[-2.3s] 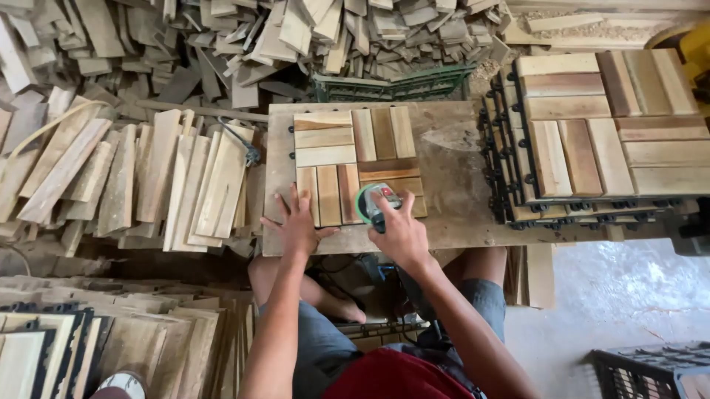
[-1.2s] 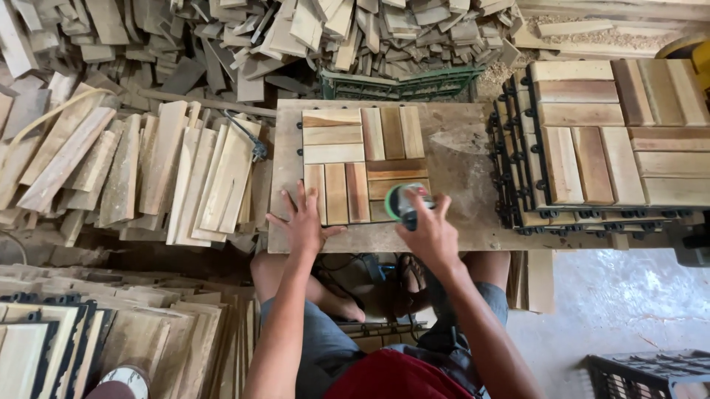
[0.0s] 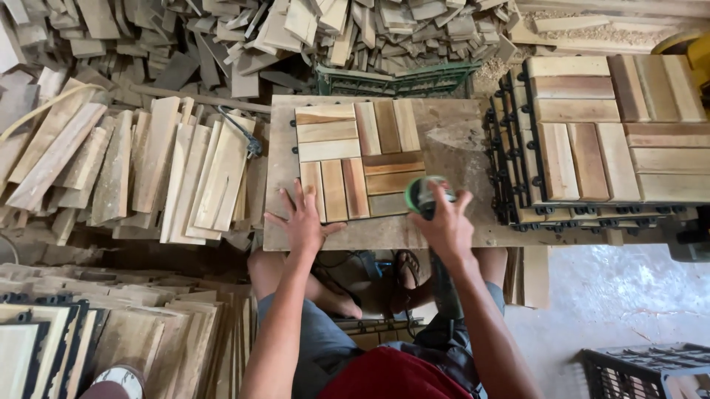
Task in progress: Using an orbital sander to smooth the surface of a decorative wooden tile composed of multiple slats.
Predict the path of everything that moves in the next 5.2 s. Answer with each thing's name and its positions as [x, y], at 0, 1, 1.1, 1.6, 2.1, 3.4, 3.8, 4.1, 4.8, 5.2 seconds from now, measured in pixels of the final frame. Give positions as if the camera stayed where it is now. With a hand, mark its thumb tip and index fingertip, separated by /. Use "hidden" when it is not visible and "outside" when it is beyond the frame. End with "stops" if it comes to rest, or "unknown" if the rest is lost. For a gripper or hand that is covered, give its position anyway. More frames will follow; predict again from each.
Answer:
handheld power sander with green pad: [428, 201] [407, 198] [412, 197] [438, 196] [419, 196] [386, 188] [408, 184] [408, 185] [393, 184] [408, 184]
right hand: [413, 219]/[432, 186] [391, 220]/[405, 183] [396, 220]/[411, 183] [419, 215]/[441, 179] [404, 217]/[421, 182] [378, 211]/[389, 176] [394, 205]/[407, 169] [393, 204]/[409, 170] [380, 205]/[392, 169] [393, 206]/[408, 170]

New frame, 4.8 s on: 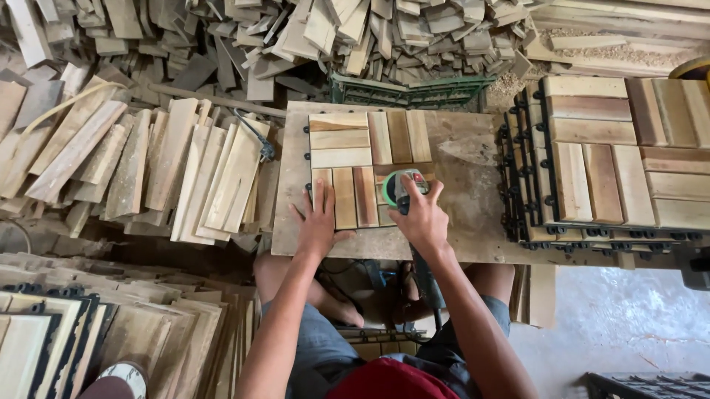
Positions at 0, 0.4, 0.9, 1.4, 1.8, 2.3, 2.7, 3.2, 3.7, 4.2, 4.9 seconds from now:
handheld power sander with green pad: [405, 194] [420, 195] [445, 194] [417, 193] [419, 194] [426, 195] [425, 194] [405, 193] [440, 193] [403, 192] [419, 194]
right hand: [391, 214]/[404, 179] [403, 216]/[420, 181] [426, 211]/[448, 178] [402, 213]/[417, 178] [404, 213]/[420, 178] [409, 213]/[426, 180] [407, 212]/[426, 179] [389, 212]/[404, 178] [422, 209]/[443, 177] [386, 213]/[401, 177] [402, 214]/[418, 179]

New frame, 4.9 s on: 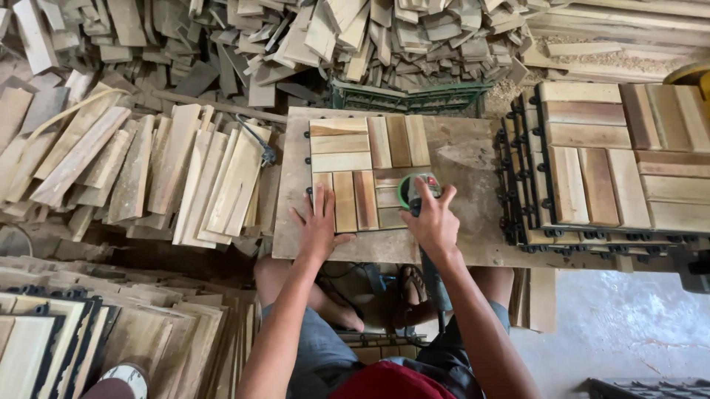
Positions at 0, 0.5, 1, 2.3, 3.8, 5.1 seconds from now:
handheld power sander with green pad: [418, 197] [412, 197] [423, 198] [396, 193] [404, 199] [420, 208]
right hand: [402, 216]/[417, 182] [395, 217]/[410, 181] [407, 216]/[424, 182] [380, 212]/[393, 176] [392, 218]/[402, 185] [410, 227]/[419, 192]

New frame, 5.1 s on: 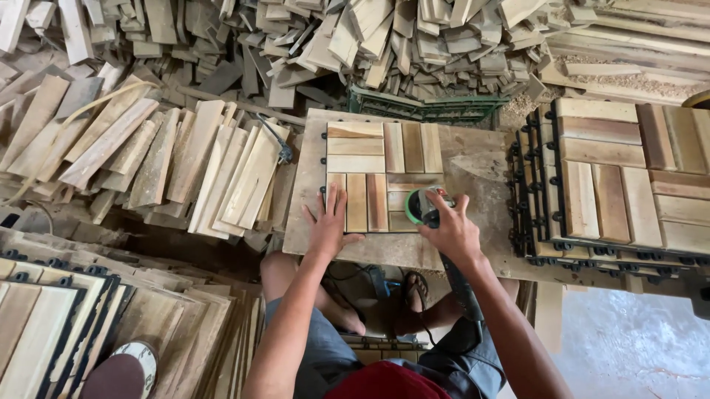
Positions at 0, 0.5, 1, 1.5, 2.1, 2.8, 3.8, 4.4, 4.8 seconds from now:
handheld power sander with green pad: [429, 212] [454, 208] [419, 202] [419, 194] [416, 194] [407, 194] [437, 193] [415, 193] [463, 200]
right hand: [418, 230]/[429, 196] [442, 225]/[455, 192] [407, 222]/[419, 188] [404, 211]/[420, 179] [402, 212]/[417, 178] [394, 211]/[405, 179] [420, 208]/[437, 178] [401, 210]/[415, 178] [445, 213]/[465, 186]

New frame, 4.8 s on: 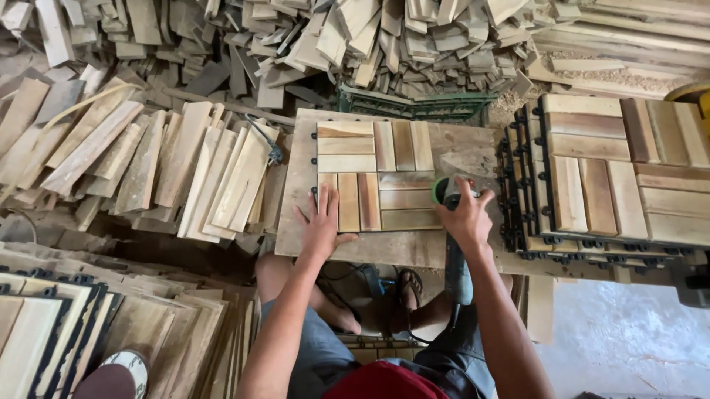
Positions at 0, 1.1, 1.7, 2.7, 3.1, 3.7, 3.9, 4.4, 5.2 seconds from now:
handheld power sander with green pad: [455, 196] [439, 194] [405, 185] [437, 176] [401, 178] [437, 182] [413, 182] [411, 183] [406, 180]
left hand: [355, 242]/[335, 192] [353, 241]/[334, 193] [351, 241]/[333, 192] [365, 231]/[334, 190] stops
right hand: [437, 210]/[457, 182] [421, 208]/[440, 181] [398, 203]/[405, 172] [423, 190]/[439, 162] [393, 195]/[401, 165] [424, 196]/[438, 166] [403, 200]/[413, 169] [402, 201]/[409, 169] [398, 198]/[406, 167]

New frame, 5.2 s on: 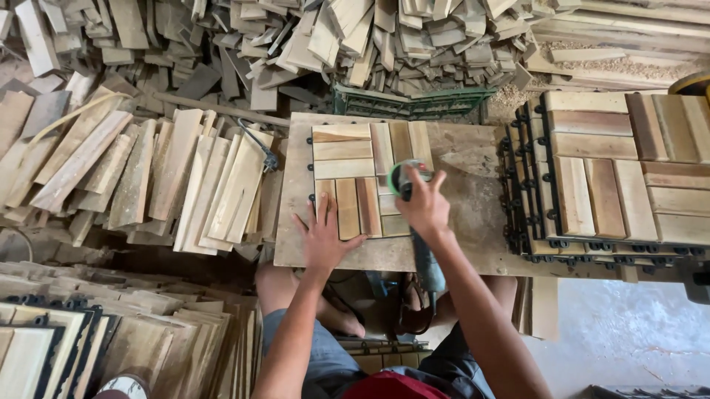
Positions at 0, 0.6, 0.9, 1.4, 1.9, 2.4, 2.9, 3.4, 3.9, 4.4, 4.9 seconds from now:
handheld power sander with green pad: [408, 184] [418, 184] [423, 185] [439, 183] [399, 185] [435, 182] [403, 186] [428, 183] [399, 186] [428, 184] [426, 184]
right hand: [401, 203]/[408, 171] [406, 202]/[416, 170] [411, 202]/[422, 171] [428, 197]/[440, 167] [395, 202]/[399, 171] [424, 196]/[435, 167] [396, 203]/[400, 170] [419, 200]/[428, 168] [393, 205]/[396, 173] [417, 200]/[426, 170] [417, 202]/[425, 170]

